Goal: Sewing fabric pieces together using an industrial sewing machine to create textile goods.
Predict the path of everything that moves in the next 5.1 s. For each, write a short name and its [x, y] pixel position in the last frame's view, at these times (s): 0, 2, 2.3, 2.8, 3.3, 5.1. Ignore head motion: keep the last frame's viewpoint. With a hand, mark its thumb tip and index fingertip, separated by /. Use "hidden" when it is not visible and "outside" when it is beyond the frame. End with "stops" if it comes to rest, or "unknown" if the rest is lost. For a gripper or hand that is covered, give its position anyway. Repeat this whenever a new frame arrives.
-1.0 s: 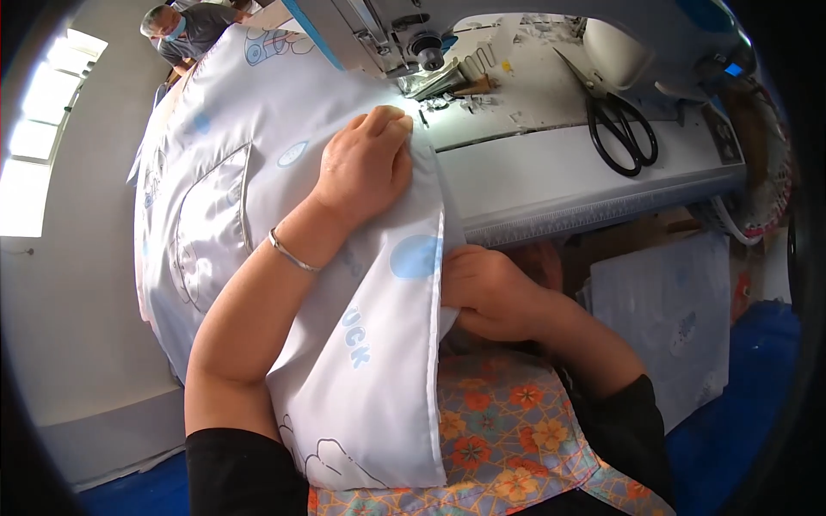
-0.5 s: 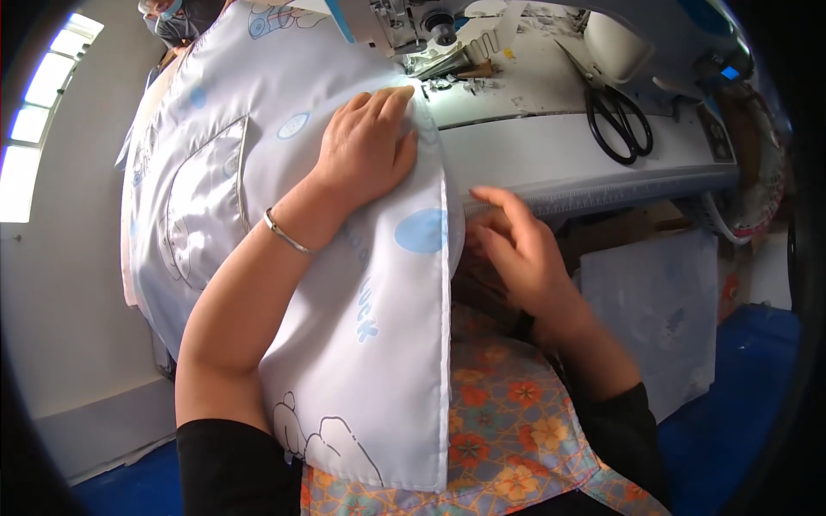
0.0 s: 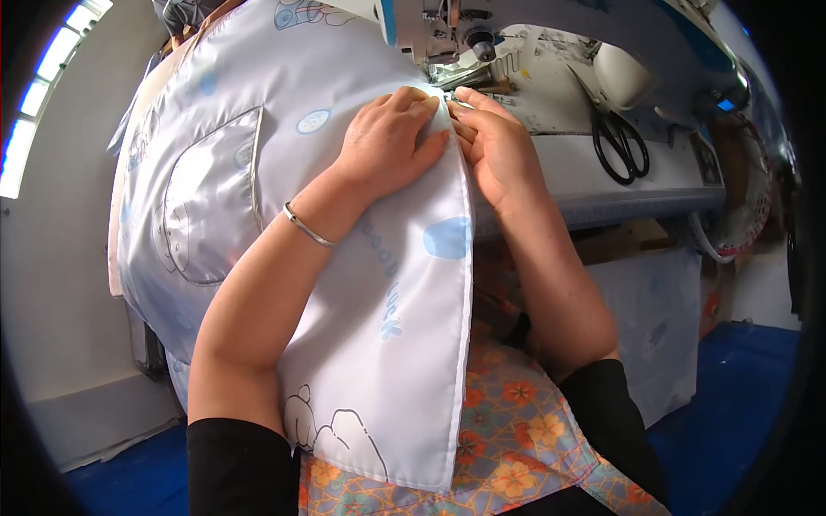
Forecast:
white printed satin cover with pockets: [290, 187] [309, 164] [308, 142] [293, 194] [321, 198] [301, 198]
left hand: [440, 136]/[435, 111] [413, 122]/[431, 101] [419, 130]/[434, 117] [389, 77]/[394, 58] [385, 25]/[394, 24] [272, 138]/[274, 122]
right hand: [459, 108]/[453, 92] [464, 239]/[460, 223] [457, 212]/[454, 194] [482, 196]/[475, 169] [534, 187]/[518, 178] [475, 238]/[457, 209]

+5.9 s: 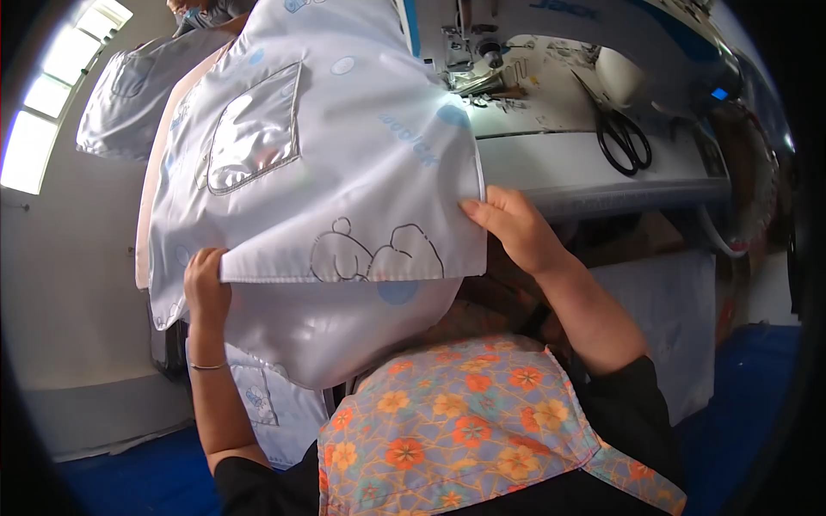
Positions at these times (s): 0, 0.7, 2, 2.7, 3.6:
white printed satin cover with pockets: [316, 168] [317, 165] [331, 127] [335, 104] [303, 120]
left hand: [211, 279]/[220, 251] [435, 155]/[447, 113] [461, 138]/[465, 119] [450, 136]/[459, 114] [440, 119]/[444, 102]
right hand: [464, 212]/[451, 217] [472, 273]/[446, 252] [489, 207]/[470, 189] [489, 195]/[475, 176] [630, 159]/[628, 135]

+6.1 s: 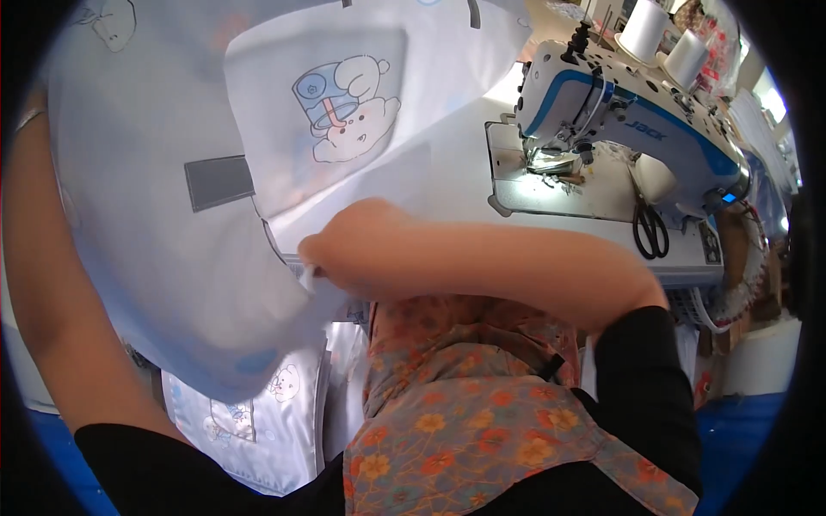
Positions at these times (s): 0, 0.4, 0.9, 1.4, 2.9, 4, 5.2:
white printed satin cover with pockets: [245, 168] [312, 158] [360, 179] [321, 164] [347, 66] [202, 192] [358, 174]
white cartoon-print fabric panel: [620, 368] [620, 368] [620, 368] [622, 411] [699, 400] [477, 212] [417, 351]
left hand: [123, 2]/outside [430, 134]/[434, 90] [475, 216]/[483, 162] [426, 175]/[426, 161] [338, 105]/[324, 62] outside [502, 165]/[499, 160]
right hand: [330, 268]/[329, 265] [421, 143]/[430, 148] [516, 204]/[505, 174] [560, 427]/[573, 421] [762, 375]/[765, 370] [467, 290]/[462, 273] [463, 248]/[463, 212]

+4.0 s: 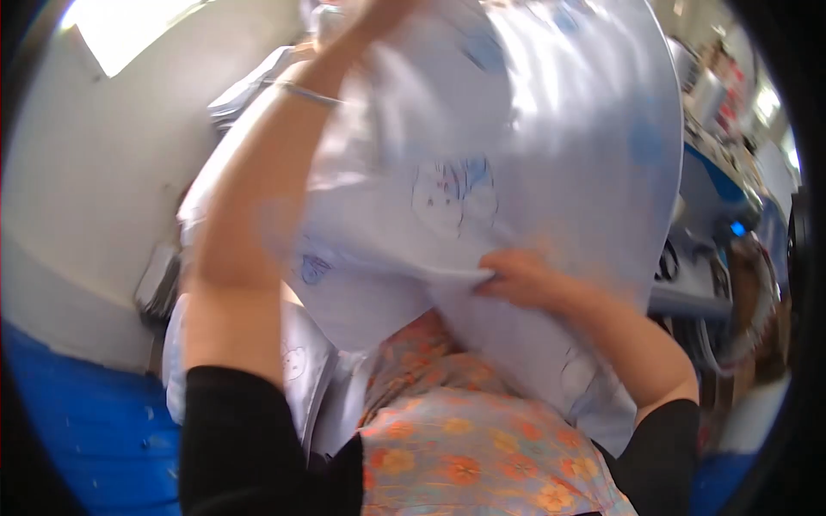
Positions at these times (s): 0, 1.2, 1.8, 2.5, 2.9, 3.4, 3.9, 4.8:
white printed satin cover with pockets: [239, 168] [390, 167] [409, 166] [420, 164] [423, 159] [419, 156] [424, 160] [420, 137]
white cartoon-print fabric panel: [497, 206] [450, 332] [491, 309] [505, 301] [518, 284] [522, 285] [509, 307] [521, 268]
left hand: outside [523, 174]/[520, 169] [519, 187]/[516, 187] [522, 211]/[536, 194] [534, 199]/[544, 184] [533, 197]/[536, 189] [516, 262]/[548, 220] [528, 211]/[543, 198]
right hand: [481, 291]/[477, 275] [481, 250]/[483, 216] [532, 240]/[528, 223] [545, 242]/[538, 227] [551, 223]/[546, 217] [549, 212]/[543, 202] [549, 279]/[545, 265] [554, 223]/[549, 215]

